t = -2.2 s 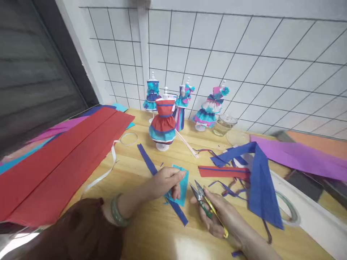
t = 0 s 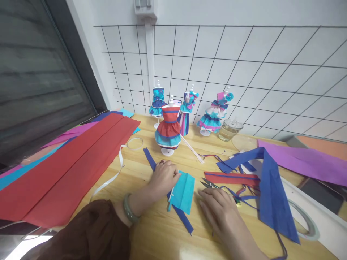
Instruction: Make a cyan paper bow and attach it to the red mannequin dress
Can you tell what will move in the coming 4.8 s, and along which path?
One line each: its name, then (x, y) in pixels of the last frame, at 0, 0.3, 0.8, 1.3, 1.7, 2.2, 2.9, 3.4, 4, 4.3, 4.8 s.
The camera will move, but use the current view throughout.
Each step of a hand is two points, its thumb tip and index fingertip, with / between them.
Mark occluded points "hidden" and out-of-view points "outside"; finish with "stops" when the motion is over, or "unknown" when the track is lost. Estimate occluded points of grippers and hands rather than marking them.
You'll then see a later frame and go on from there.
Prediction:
cyan paper rectangle with taped edge: (183, 192) (183, 190) (194, 197) (212, 209) (213, 207) (213, 209) (210, 217) (200, 225) (182, 168) (183, 165) (196, 175)
yellow-handled thread snips: (217, 189) (217, 189) (217, 189) (217, 189) (217, 189) (217, 189) (217, 189) (217, 189) (217, 181) (228, 195) (225, 202)
left hand: (179, 173)/(177, 176) (182, 170)/(179, 173) (200, 187)/(195, 188) (186, 169)/(183, 180) (189, 180)/(189, 181) (187, 176)/(182, 186) (194, 182)/(191, 194) (204, 224)/(200, 224) (183, 164)/(188, 173) (183, 163)/(193, 174) (195, 178)/(207, 189)
right hand: (203, 204)/(196, 195) (204, 205)/(196, 196) (207, 198)/(207, 177) (219, 191)/(214, 185) (222, 189)/(217, 183) (220, 191)/(216, 185) (215, 196)/(212, 190) (208, 197)/(205, 188) (224, 188)/(216, 178) (226, 184)/(218, 180) (210, 191)/(215, 202)

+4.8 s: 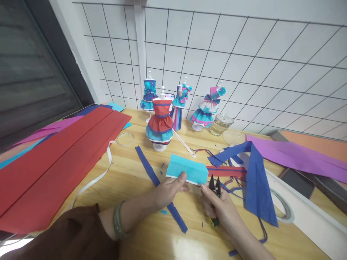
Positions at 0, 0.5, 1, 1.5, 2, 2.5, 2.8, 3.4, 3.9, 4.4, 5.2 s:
cyan paper rectangle with taped edge: (187, 170) (187, 177) (178, 203) (175, 198) (181, 198) (182, 192) (177, 198) (170, 203) (173, 206) stops
yellow-handled thread snips: (215, 195) (218, 192) (209, 201) (213, 194) (213, 192) (210, 193) (205, 197) (209, 208) (206, 206) (204, 206) (202, 202)
left hand: (187, 173)/(198, 183) (180, 168)/(188, 168) (188, 204)/(190, 195) (188, 190)/(187, 187) (188, 197)/(192, 194) (190, 187)/(192, 186) (188, 185)/(191, 186) (185, 189)/(185, 191) (186, 191)/(185, 194) (186, 193)/(181, 196) (186, 194)/(181, 196)
right hand: (201, 185)/(205, 196) (201, 189)/(204, 196) (194, 203)/(199, 212) (198, 188)/(198, 197) (197, 189)/(204, 200) (194, 190)/(200, 200) (194, 193)/(191, 201) (202, 193)/(197, 205) (199, 192)/(203, 209) stops

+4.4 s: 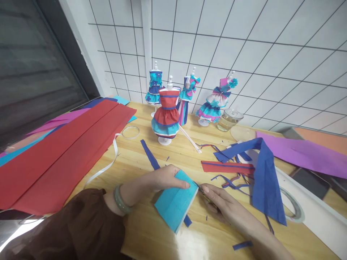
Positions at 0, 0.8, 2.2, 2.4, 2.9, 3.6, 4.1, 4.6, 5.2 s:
yellow-handled thread snips: (210, 200) (208, 197) (206, 195) (205, 196) (200, 191) (198, 190) (199, 188) stops
left hand: (191, 187)/(185, 189) (191, 187)/(186, 190) (191, 184)/(187, 190) (193, 188)/(187, 193) (194, 191)/(186, 195) (194, 190)/(186, 194) (194, 187)/(190, 192) (198, 192)/(192, 196) (199, 191)/(194, 196)

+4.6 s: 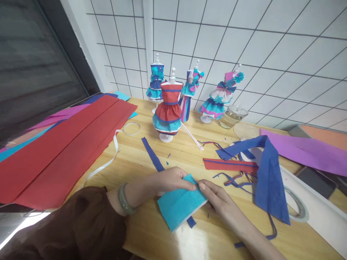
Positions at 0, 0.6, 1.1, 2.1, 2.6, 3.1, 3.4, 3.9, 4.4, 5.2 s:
cyan paper rectangle with taped edge: (182, 203) (182, 204) (184, 203) (183, 200) (187, 191) (193, 185) (193, 182) (193, 192) (199, 183) (194, 186)
yellow-handled thread snips: (199, 185) (199, 185) (199, 183) (212, 171) (222, 176) stops
long narrow dark blue paper strip: (160, 168) (160, 168) (160, 168) (160, 168) (160, 168) (157, 168) (155, 170) (169, 183) stops
left hand: (200, 190)/(194, 194) (202, 189)/(196, 194) (203, 188)/(195, 193) (197, 181)/(196, 187) (195, 169)/(203, 171) (199, 187)/(202, 182) (198, 182)/(200, 180) (191, 162)/(189, 169) (187, 156)/(182, 146) (196, 175)/(195, 168)
right hand: (199, 184)/(200, 199) (199, 184)/(202, 198) (200, 183)/(200, 197) (211, 176)/(209, 172) (210, 179)/(204, 184) (208, 179)/(208, 190) (201, 185)/(204, 192) (203, 187)/(195, 181) (210, 179)/(203, 169) (203, 186)/(200, 188)

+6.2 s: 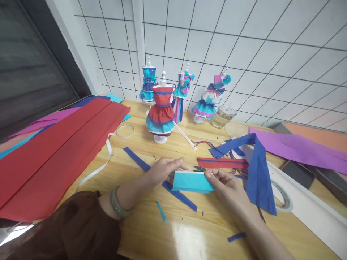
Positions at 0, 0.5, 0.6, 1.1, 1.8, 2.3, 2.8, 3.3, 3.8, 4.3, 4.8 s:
cyan paper rectangle with taped edge: (192, 181) (190, 188) (189, 181) (181, 167) (181, 166) (181, 166) (183, 170) (184, 171) (184, 171) (184, 168) (195, 203)
yellow-handled thread snips: (201, 169) (201, 169) (201, 169) (205, 172) (211, 173) (205, 184) (204, 186) (201, 186) (202, 185) (206, 175) (202, 171)
left hand: (185, 160)/(188, 171) (190, 183)/(190, 187) (190, 177)/(192, 180) (186, 172)/(187, 163) (184, 168)/(186, 166) (185, 169)/(187, 165) (187, 173)/(189, 170) (188, 174)/(190, 171) (187, 173)/(189, 170) (187, 171)/(190, 168) (195, 208)/(192, 208)
right hand: (206, 173)/(205, 177) (211, 171)/(206, 171) (213, 170)/(210, 167) (212, 177)/(206, 170) (212, 171)/(207, 176) (204, 179)/(205, 192) (201, 180)/(203, 194) (199, 180)/(196, 193) (201, 180)/(200, 194) (208, 175)/(206, 171) (199, 183)/(197, 184)

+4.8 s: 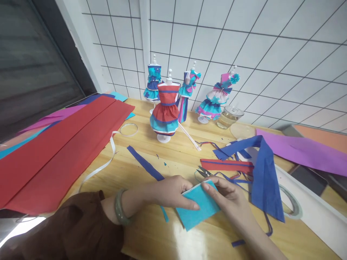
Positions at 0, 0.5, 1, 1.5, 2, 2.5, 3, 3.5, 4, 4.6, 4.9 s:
cyan paper rectangle with taped edge: (198, 205) (198, 194) (203, 202) (201, 196) (199, 184) (201, 176) (193, 185) (196, 186) (196, 187) (196, 194) (196, 197)
left hand: (199, 210)/(196, 210) (199, 187)/(198, 194) (199, 196)/(201, 194) (198, 187)/(195, 191) (193, 174)/(191, 179) (192, 169)/(190, 171) (189, 167)/(188, 168) (191, 169)/(189, 165) (193, 174)/(190, 168) (195, 183)/(193, 178) (197, 186)/(195, 183)
right hand: (203, 184)/(201, 185) (209, 176)/(207, 185) (207, 177)/(207, 187) (210, 178)/(208, 182) (204, 183)/(203, 177) (204, 181)/(199, 171) (207, 190)/(195, 183) (208, 187)/(198, 181) (207, 187)/(199, 184) (208, 182)/(200, 180) (198, 187)/(197, 192)

